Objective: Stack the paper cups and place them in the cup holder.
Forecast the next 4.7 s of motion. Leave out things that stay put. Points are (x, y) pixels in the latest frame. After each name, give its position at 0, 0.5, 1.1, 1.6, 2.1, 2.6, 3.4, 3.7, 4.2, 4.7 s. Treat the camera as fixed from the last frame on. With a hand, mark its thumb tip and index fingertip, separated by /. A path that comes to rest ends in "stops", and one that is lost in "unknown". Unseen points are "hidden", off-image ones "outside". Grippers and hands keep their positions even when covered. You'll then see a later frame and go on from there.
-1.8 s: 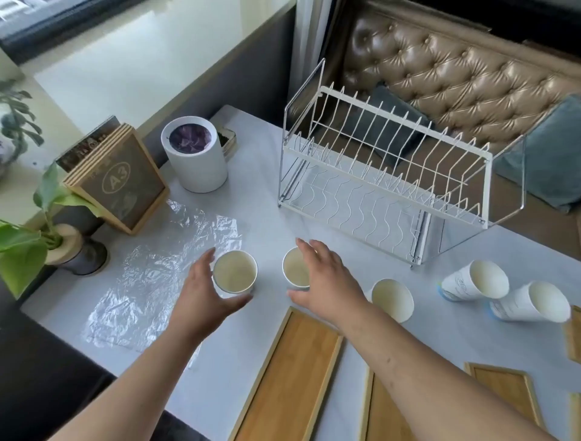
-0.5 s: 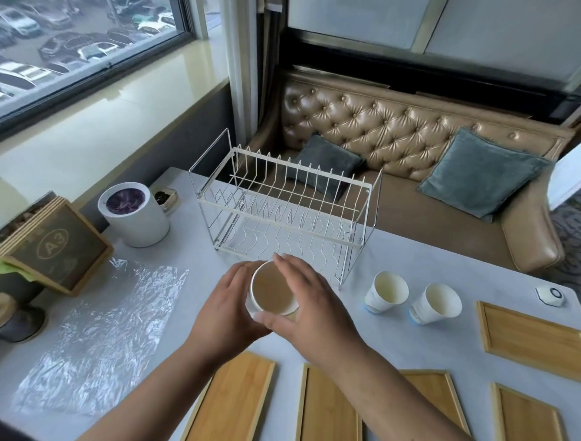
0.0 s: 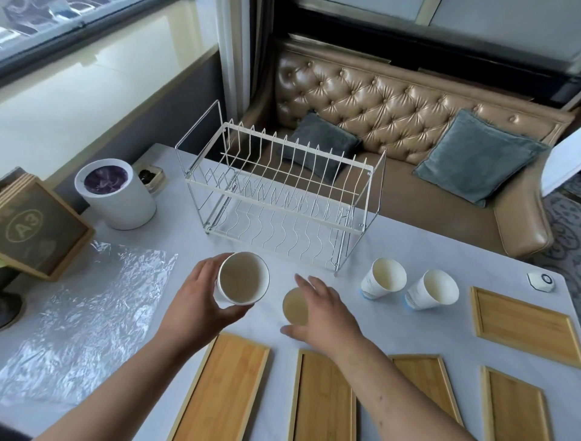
white paper cup: (226, 293) (233, 295) (328, 313) (374, 314) (338, 286) (332, 286) (405, 309) (412, 308) (396, 294) (392, 294)
white paper cup: (243, 278) (251, 280) (338, 283) hidden hidden hidden hidden hidden hidden hidden
white paper cup: (297, 306) (311, 278) (396, 317) (421, 314) (361, 274) (354, 275) hidden hidden hidden hidden
white paper cup: (383, 278) (383, 278) (383, 278) (383, 278) (383, 278) (400, 269) (444, 297) (443, 294) (408, 281) (403, 280)
left hand: (250, 306)/(234, 256) (258, 308)/(246, 259) (354, 331)/(363, 274) (400, 338)/(401, 272) (361, 303)/(354, 251) (354, 303)/(347, 254) (421, 326)/(432, 268) (435, 325)/(434, 269) (420, 312)/(411, 260) (415, 314)/(408, 260)
right hand: (283, 328)/(298, 274) (307, 292)/(325, 245) (379, 341)/(405, 267) (391, 339)/(421, 267) (376, 284)/(394, 249) (398, 281)/(423, 246) (443, 324)/(476, 263) (461, 312)/(473, 260) (425, 292)/(448, 258) (439, 295)/(454, 264)

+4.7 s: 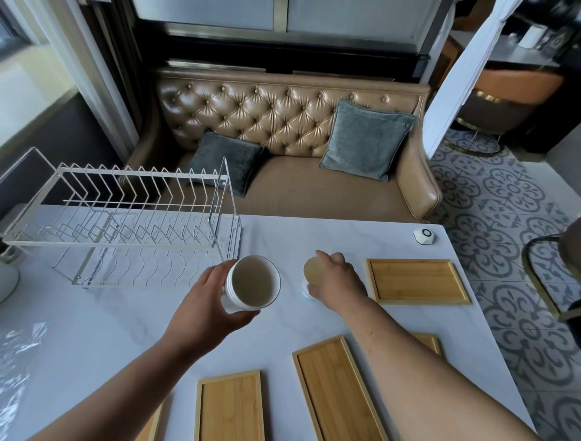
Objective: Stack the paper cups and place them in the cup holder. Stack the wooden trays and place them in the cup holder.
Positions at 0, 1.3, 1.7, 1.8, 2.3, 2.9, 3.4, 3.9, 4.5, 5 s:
white paper cup: (230, 301) (253, 318) (209, 293) (180, 262) (159, 181) (183, 202) stops
white paper cup: (315, 275) (290, 301) (230, 267) (196, 232) (146, 139) (169, 166) (167, 165) (174, 164) stops
rectangular wooden tray: (230, 408) (230, 408) (230, 408) (230, 408) (230, 408) (230, 408) (230, 408) (230, 408) (230, 408) outside
left hand: (256, 314)/(244, 262) (282, 339)/(270, 270) (244, 310)/(226, 244) (202, 276)/(182, 211) (146, 224)/(135, 202) (149, 227)/(141, 219) (146, 226)/(139, 217) (153, 279)/(139, 243) (226, 413)/(225, 356) (200, 377)/(198, 377)
right hand: (309, 282)/(319, 248) (273, 346)/(298, 262) (205, 316)/(228, 222) (166, 273)/(183, 183) (130, 167)/(149, 109) (156, 188)/(171, 144) (155, 188)/(173, 139) (204, 260)/(221, 207) outside/(280, 386) outside/(298, 408)

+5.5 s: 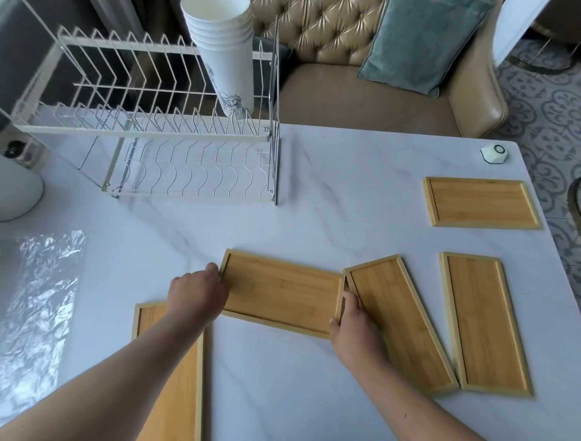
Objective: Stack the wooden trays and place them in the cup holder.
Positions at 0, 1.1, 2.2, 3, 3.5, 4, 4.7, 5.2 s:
rectangular wooden tray: (174, 386) (151, 381) (151, 316) (268, 286) (268, 277) (267, 279) (264, 269) (264, 269)
rectangular wooden tray: (281, 294) (255, 270) (255, 270) (255, 270) hidden hidden hidden hidden
left hand: (209, 288)/(210, 287) (112, 314)/(113, 316) (78, 291)/(80, 300) (204, 272)/(195, 293) (206, 263)/(198, 282) (206, 268)/(200, 282) (376, 290)/(366, 254) (391, 292)/(369, 254)
right hand: (332, 316)/(343, 295) (228, 346)/(241, 353) (218, 320)/(230, 332) (335, 279)/(340, 289) (331, 272)/(337, 283) (329, 270)/(332, 286) (435, 387)/(456, 354) (437, 400)/(438, 401)

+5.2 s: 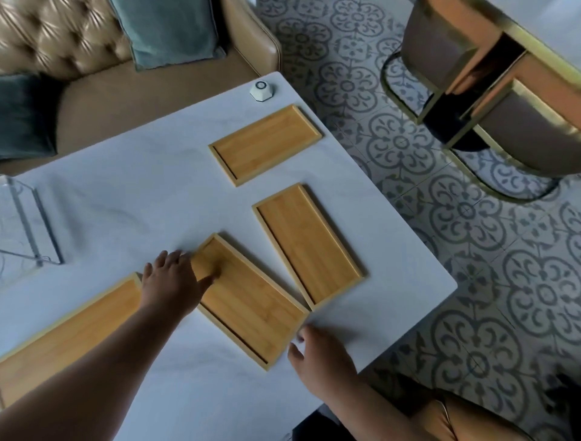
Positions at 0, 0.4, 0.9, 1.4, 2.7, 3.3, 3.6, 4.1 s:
rectangular wooden tray: (248, 300) (244, 299) (174, 293) (82, 368) (72, 356) (76, 341) stops
left hand: (215, 275)/(183, 252) (191, 246)/(183, 257) (64, 284)/(79, 306) outside outside (53, 354)/(22, 326) (166, 298)/(147, 263) (285, 245)/(265, 198)
right hand: (286, 342)/(295, 339) (292, 333)/(295, 344) (240, 284)/(245, 294) (148, 305)/(163, 314) (131, 297)/(133, 320) (162, 318)/(177, 278) (253, 301)/(263, 263) (328, 289)/(335, 250)

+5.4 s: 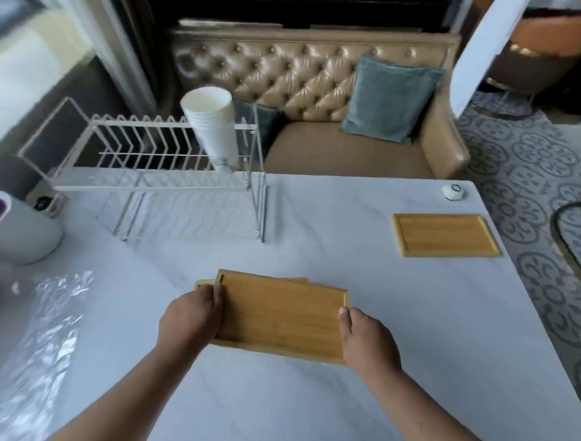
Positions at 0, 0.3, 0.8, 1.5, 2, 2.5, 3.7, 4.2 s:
rectangular wooden tray: (281, 316) (262, 337) (257, 317) (260, 318) (254, 318) (200, 323) stops
rectangular wooden tray: (446, 235) (446, 235) (446, 235) (446, 235) (446, 235) (446, 235) (426, 253) (356, 283)
left hand: (216, 282)/(210, 308) (186, 306)/(179, 336) (187, 294)/(179, 317) (194, 288)/(187, 303) (203, 290)/(182, 283) (338, 273)/(323, 253) (386, 238)/(375, 247) (298, 256)/(284, 278)
right hand: (345, 307)/(351, 330) (316, 311)/(322, 333) (304, 286)/(312, 305) (304, 290)/(310, 309) (305, 286)/(302, 297) (406, 292)/(412, 271) (478, 260)/(476, 266) (416, 280)/(426, 295)

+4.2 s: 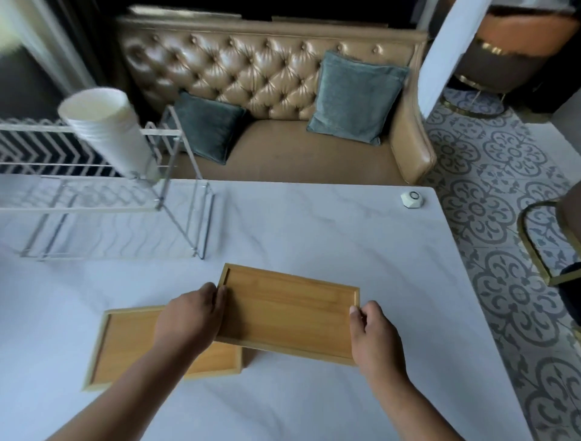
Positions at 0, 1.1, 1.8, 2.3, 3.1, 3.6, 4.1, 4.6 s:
rectangular wooden tray: (288, 313) (155, 343) (164, 339) (168, 338) (193, 363) (202, 370) (197, 371) (170, 372)
left hand: (221, 284)/(205, 309) (85, 333)/(72, 361) (104, 323)/(113, 332) (106, 336)/(133, 337) (127, 383)/(138, 324) (138, 384)/(147, 331) (137, 388)/(143, 329) (139, 384)/(141, 327)
right hand: (354, 307)/(363, 325) (230, 322)/(234, 332) (223, 330)/(225, 341) (233, 335)/(235, 336) (245, 376)/(263, 311) (253, 374)/(280, 313) (241, 380)/(263, 303) (196, 367)/(194, 325)

